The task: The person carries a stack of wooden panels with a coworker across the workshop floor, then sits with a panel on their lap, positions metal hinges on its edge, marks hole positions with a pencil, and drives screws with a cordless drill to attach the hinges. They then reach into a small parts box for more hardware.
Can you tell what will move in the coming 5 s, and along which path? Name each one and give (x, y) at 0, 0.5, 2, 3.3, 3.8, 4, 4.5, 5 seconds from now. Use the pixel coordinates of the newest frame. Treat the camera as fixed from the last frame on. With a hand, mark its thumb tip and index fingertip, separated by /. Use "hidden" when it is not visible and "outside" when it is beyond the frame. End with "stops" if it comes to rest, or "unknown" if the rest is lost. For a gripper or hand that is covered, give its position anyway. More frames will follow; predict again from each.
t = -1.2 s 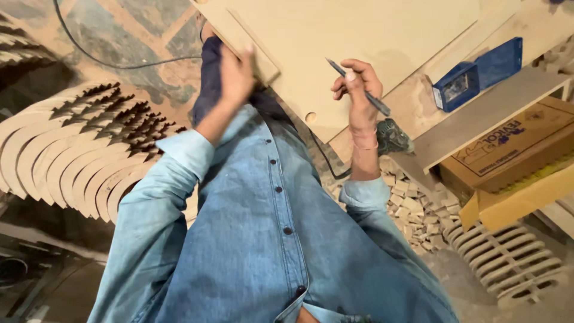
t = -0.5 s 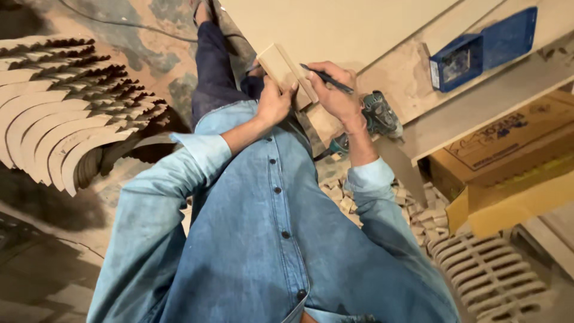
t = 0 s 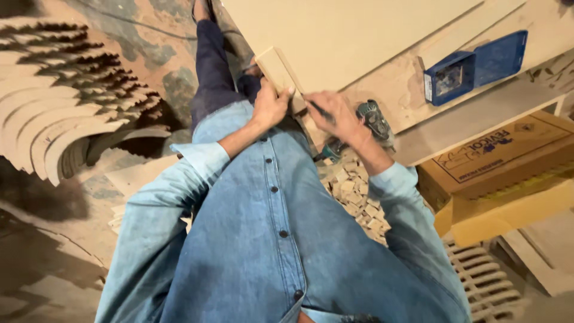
dark pencil: (318, 109) (331, 27) (274, 5) (322, 31) hidden hidden hidden hidden
small rectangular wooden guide block: (280, 77) outside outside outside hidden hidden hidden hidden
large beige panel with hinge holes: (345, 31) (345, 31) (345, 31) (345, 31) (345, 31) (345, 31) outside outside
left hand: (291, 88)/(275, 79) outside outside (296, 20)/outside (229, 21)/(223, 2) (211, 5)/outside outside outside
right hand: (308, 103)/(305, 94) (311, 13)/(310, 8) outside (301, 37)/(336, 3) unknown

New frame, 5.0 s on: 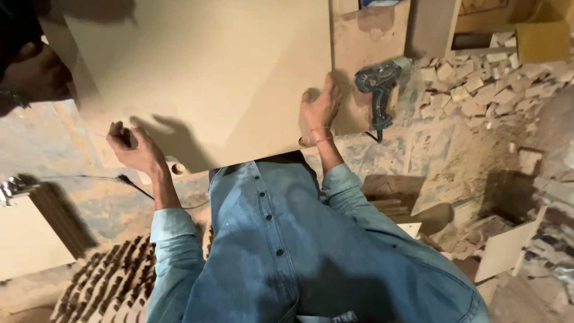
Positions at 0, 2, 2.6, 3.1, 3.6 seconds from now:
large beige panel with hinge holes: (206, 72) (231, 113) stops
metal cabinet hinge: hidden (297, 136) (286, 130) (288, 133) (298, 138)
left hand: (133, 124)/(121, 124) (292, 154)/(301, 145) (293, 142)/(280, 148) (289, 146)/(285, 151) (300, 152)/(297, 153)

